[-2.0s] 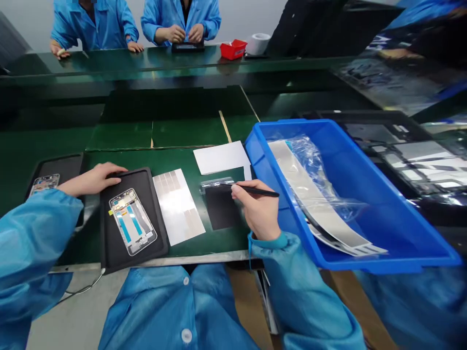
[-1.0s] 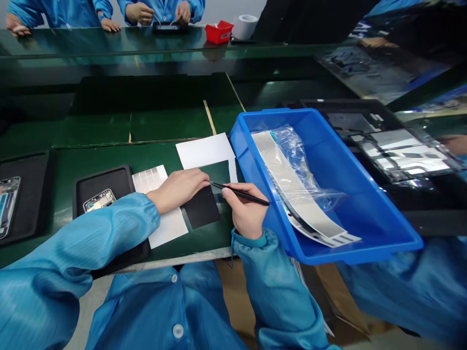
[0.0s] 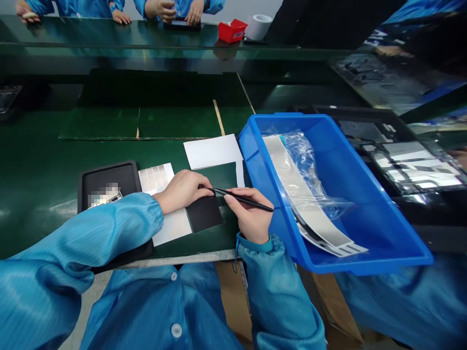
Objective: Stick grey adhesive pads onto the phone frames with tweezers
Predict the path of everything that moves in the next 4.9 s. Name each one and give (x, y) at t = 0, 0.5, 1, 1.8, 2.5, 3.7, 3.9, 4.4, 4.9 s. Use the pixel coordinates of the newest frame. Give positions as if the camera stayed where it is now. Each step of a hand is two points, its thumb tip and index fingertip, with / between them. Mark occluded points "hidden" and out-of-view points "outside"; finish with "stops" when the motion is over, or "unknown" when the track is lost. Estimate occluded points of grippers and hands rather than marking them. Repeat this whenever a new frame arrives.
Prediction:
black tweezers: (244, 199) (244, 200) (247, 195) (128, 184) (121, 185) (121, 187) (120, 189) (182, 193) (195, 221)
black tray with phone frame: (112, 202) (112, 202) (112, 202) (110, 214) stops
black adhesive sheet with clear film: (204, 210) (203, 210) (203, 201) (199, 188) stops
left hand: (212, 192)/(210, 192) (211, 192)/(210, 193) (209, 182)/(209, 170) (89, 213)/(98, 206) (95, 216)/(101, 203) (98, 218)/(105, 203) (98, 219)/(107, 202) (72, 200)/(84, 191) (160, 225)/(166, 212)
right hand: (225, 196)/(234, 194) (225, 195)/(232, 194) (230, 189)/(237, 189) (107, 194)/(119, 193) (104, 194)/(113, 193) (103, 195)/(112, 195) (106, 195)/(113, 193) (163, 198)/(170, 192) (178, 224)/(182, 219)

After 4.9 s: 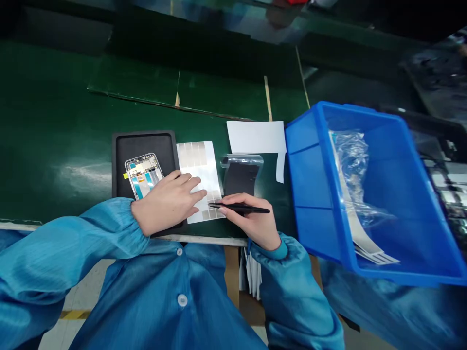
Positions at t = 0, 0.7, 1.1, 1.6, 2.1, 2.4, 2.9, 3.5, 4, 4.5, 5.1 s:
black tweezers: (240, 208) (238, 215) (239, 215) (258, 213) (223, 209) (199, 203) (184, 184) (165, 163) stops
black tray with phone frame: (147, 180) (147, 180) (147, 180) (147, 180) (147, 180) (147, 180) (147, 180) (147, 182) (143, 180) (140, 179) (135, 177)
small grey adhesive pad: hidden hidden (214, 215) (216, 214) (181, 213) (162, 209) (150, 196) (139, 175) (141, 175) stops
left hand: (196, 205)/(203, 193) (197, 203)/(202, 193) (196, 201)/(202, 193) (196, 201)/(201, 193) (176, 207)/(178, 211) (154, 202)/(156, 207) (128, 182)/(133, 179) (129, 191)/(133, 179) (129, 192)/(133, 179) (129, 192)/(133, 179) (133, 194)/(141, 178)
right hand: (220, 208)/(222, 203) (220, 216)/(221, 213) (220, 215)/(221, 212) (231, 213)/(236, 210) (199, 212)/(203, 205) (176, 208)/(180, 202) (159, 189)/(168, 187) (141, 171)/(153, 171) (143, 172)/(153, 172) stops

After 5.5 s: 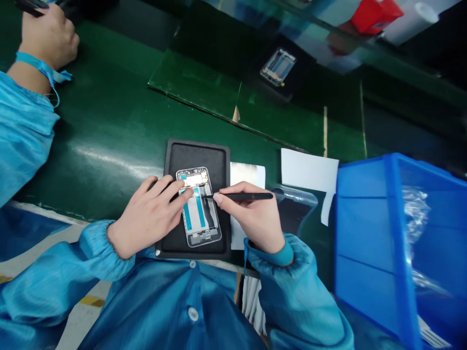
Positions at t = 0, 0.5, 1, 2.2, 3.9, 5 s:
black tweezers: (242, 196) (252, 222) (262, 256) (265, 267) (319, 267) (294, 237)
black tray with phone frame: (196, 199) (200, 209) (212, 217) (159, 175) hidden hidden
black tray with phone frame: (281, 70) (281, 70) (281, 70) (281, 70) (178, 198) (191, 199)
left hand: (180, 207)/(192, 193) (171, 205)/(188, 196) (168, 203)/(182, 190) (234, 115)/(231, 110) (183, 146)/(183, 136) (248, 217)/(253, 214)
right hand: (214, 195)/(220, 194) (228, 218)/(232, 217) (237, 252)/(237, 247) (253, 263)/(245, 257) (294, 257)/(293, 251) (269, 229)/(274, 224)

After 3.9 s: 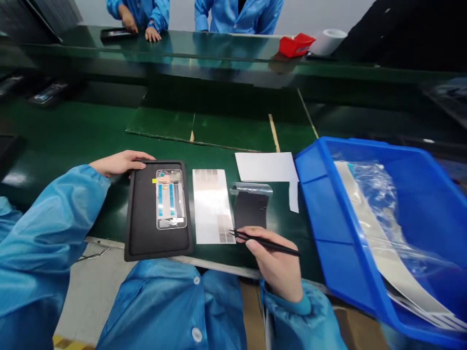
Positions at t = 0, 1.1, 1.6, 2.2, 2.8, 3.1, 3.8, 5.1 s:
black tweezers: (265, 243) (249, 223) (249, 224) (253, 229) (215, 210) (196, 184) (192, 181) (206, 191)
small grey adhesive pad: hidden (221, 220) (221, 219) (215, 222) (186, 211) (174, 187) (169, 186) (170, 187)
left hand: (150, 166)/(153, 160) (213, 214)/(219, 212) (213, 214)/(219, 212) (212, 225)/(216, 220) (177, 198)/(181, 197) (155, 184)/(161, 181) (157, 185)/(162, 183) (159, 195)/(170, 188)
right hand: (245, 238)/(245, 234) (230, 221)/(234, 216) (229, 221)/(233, 216) (227, 226)/(236, 223) (194, 209)/(203, 206) (175, 186)/(182, 185) (173, 183)/(179, 183) (185, 190)/(191, 189)

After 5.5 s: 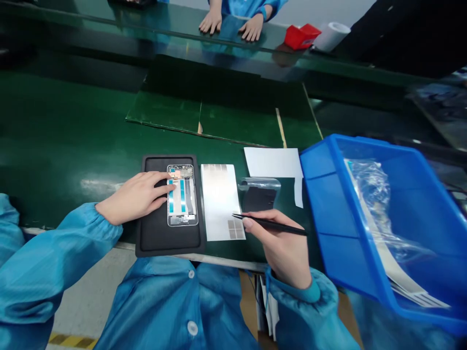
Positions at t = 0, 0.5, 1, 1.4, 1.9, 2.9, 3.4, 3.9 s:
black tweezers: (270, 225) (324, 236) (337, 224) (338, 218) (333, 217) (215, 173) (202, 167) (201, 167)
black tray with phone frame: (171, 205) (168, 196) (168, 196) (168, 196) (168, 196) (172, 206) stops
black adhesive sheet with clear film: (259, 196) (259, 196) (254, 206) (261, 212) (262, 213) (259, 206) stops
left hand: (166, 196)/(176, 186) (243, 201)/(246, 190) (273, 193)/(276, 185) (284, 198)/(278, 196) (284, 199)/(278, 198) (168, 177)/(171, 172) (169, 182)/(175, 176) (169, 182)/(175, 177)
right hand: (244, 218)/(249, 215) (298, 225)/(304, 223) (311, 213)/(315, 211) (311, 207)/(315, 203) (306, 208)/(311, 205) (192, 173)/(199, 175) (179, 168)/(188, 171) (178, 168)/(187, 172)

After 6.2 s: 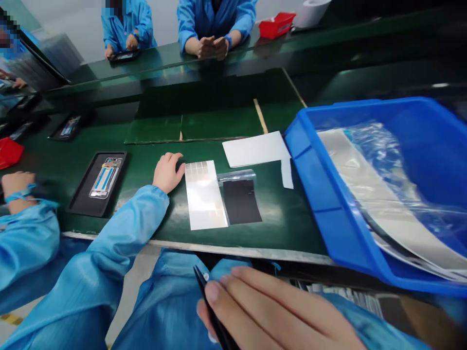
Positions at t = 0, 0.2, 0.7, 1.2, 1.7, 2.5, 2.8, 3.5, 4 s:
black tweezers: hidden (205, 249) (285, 152) (280, 156) (279, 158) (287, 185) (281, 187) stops
white sheet of grey pads: (205, 195) (206, 196) (205, 195) (200, 194) (200, 195) (196, 187) stops
left hand: (184, 165)/(183, 158) (194, 163)/(193, 157) (197, 166)/(196, 163) (193, 162)/(195, 158) (213, 168)/(214, 159) (246, 186)/(245, 178) (246, 183)/(244, 180) (248, 182)/(245, 184) (248, 183)/(245, 184)

